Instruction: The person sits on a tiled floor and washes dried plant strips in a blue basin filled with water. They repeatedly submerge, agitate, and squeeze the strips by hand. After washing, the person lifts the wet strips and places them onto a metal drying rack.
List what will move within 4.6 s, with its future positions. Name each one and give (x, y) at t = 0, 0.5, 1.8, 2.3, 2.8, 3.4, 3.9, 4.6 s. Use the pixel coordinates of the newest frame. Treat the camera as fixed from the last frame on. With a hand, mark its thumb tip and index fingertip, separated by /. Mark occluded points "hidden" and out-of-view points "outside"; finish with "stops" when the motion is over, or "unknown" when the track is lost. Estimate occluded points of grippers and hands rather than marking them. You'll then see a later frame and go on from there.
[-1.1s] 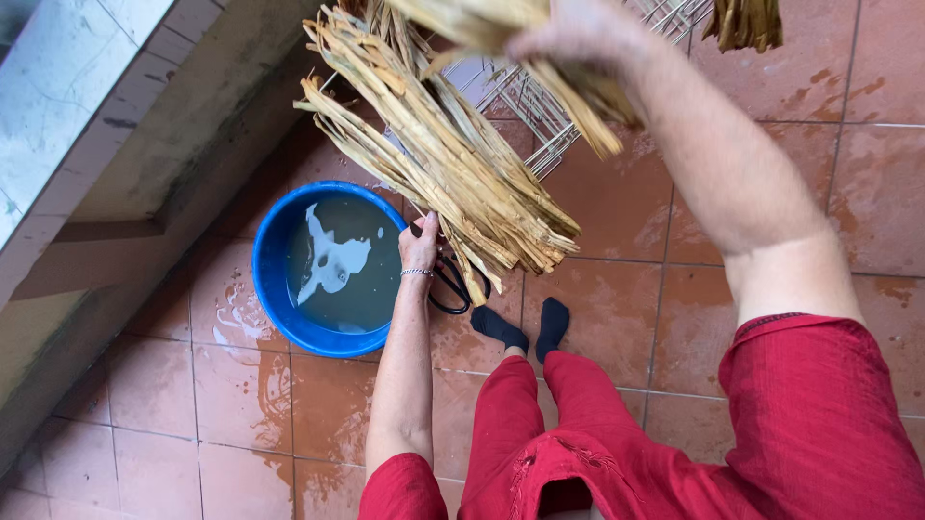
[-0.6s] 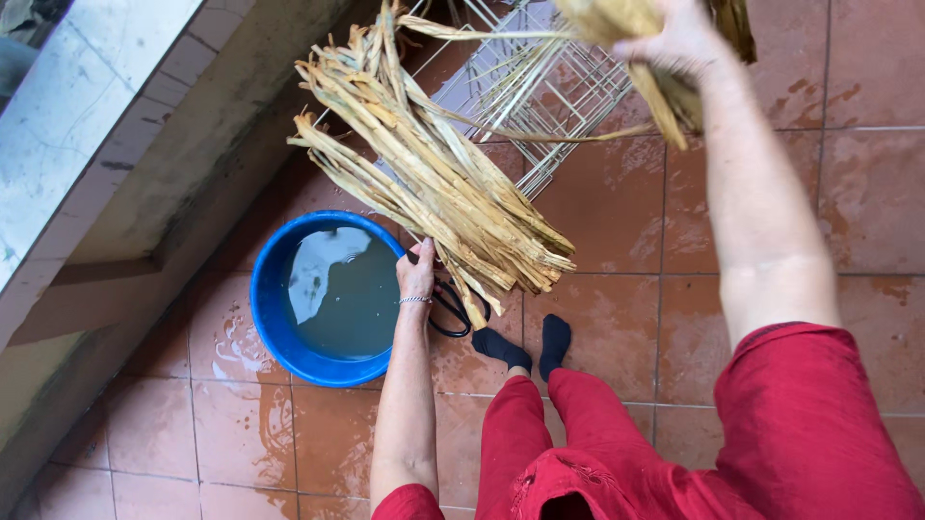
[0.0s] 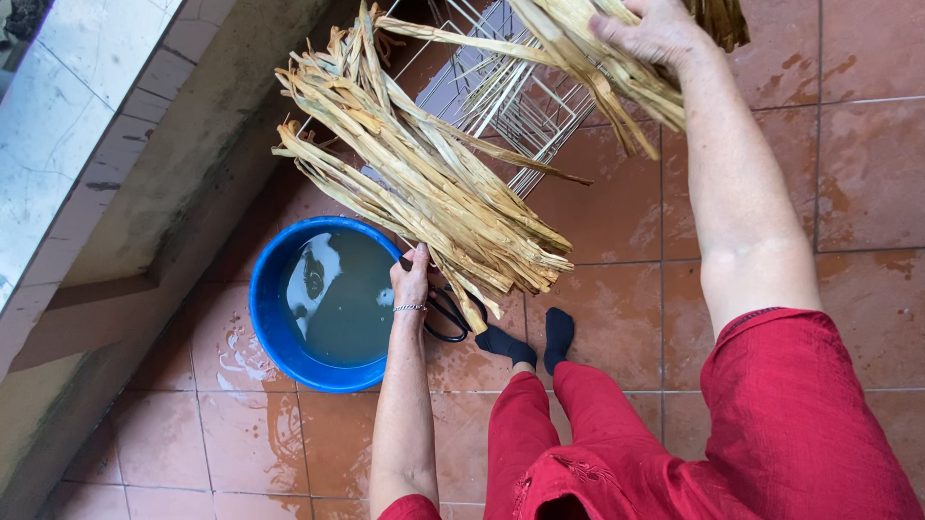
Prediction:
black-handled scissors: (448, 309) (453, 304) (440, 295) (433, 326) (434, 396) (450, 304) (427, 309) (415, 261)
small bunch of dried plant strips: (607, 51) (598, 118) stops
large bunch of dried plant strips: (426, 181) (426, 181) hidden (412, 215) outside outside outside (419, 248)
left hand: (422, 244)/(434, 254) (430, 238)/(444, 251) (413, 227)/(428, 239) (414, 258)/(425, 268) (402, 336)/(408, 349) (430, 251)/(420, 247) (409, 240)/(392, 246) (398, 190)/(365, 186)
right hand: (594, 26)/(616, 7) (513, 116)/(525, 93) unknown

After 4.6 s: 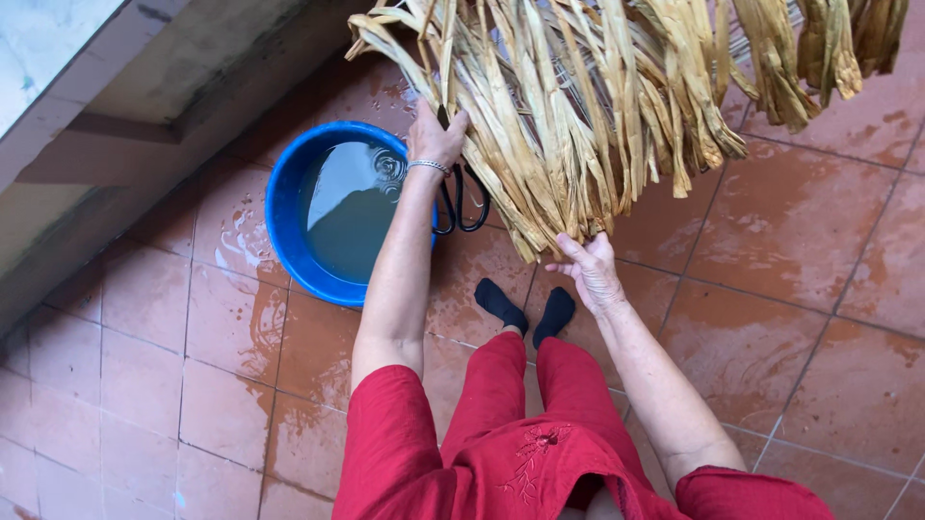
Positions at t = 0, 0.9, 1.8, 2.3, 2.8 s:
black-handled scissors: (457, 194) (430, 203) (407, 233) (405, 237) (393, 245)
large bunch of dried plant strips: (528, 130) (503, 152) stops
left hand: (463, 115)/(430, 102) (443, 117)/(415, 119) (405, 156)/(392, 151) (405, 161)/(392, 153) (393, 167)/(370, 142)
right hand: (563, 239)/(570, 221) (677, 218)/(647, 207) (722, 163)/(735, 161) (889, 100)/(847, 94) (767, 265)/(783, 269)

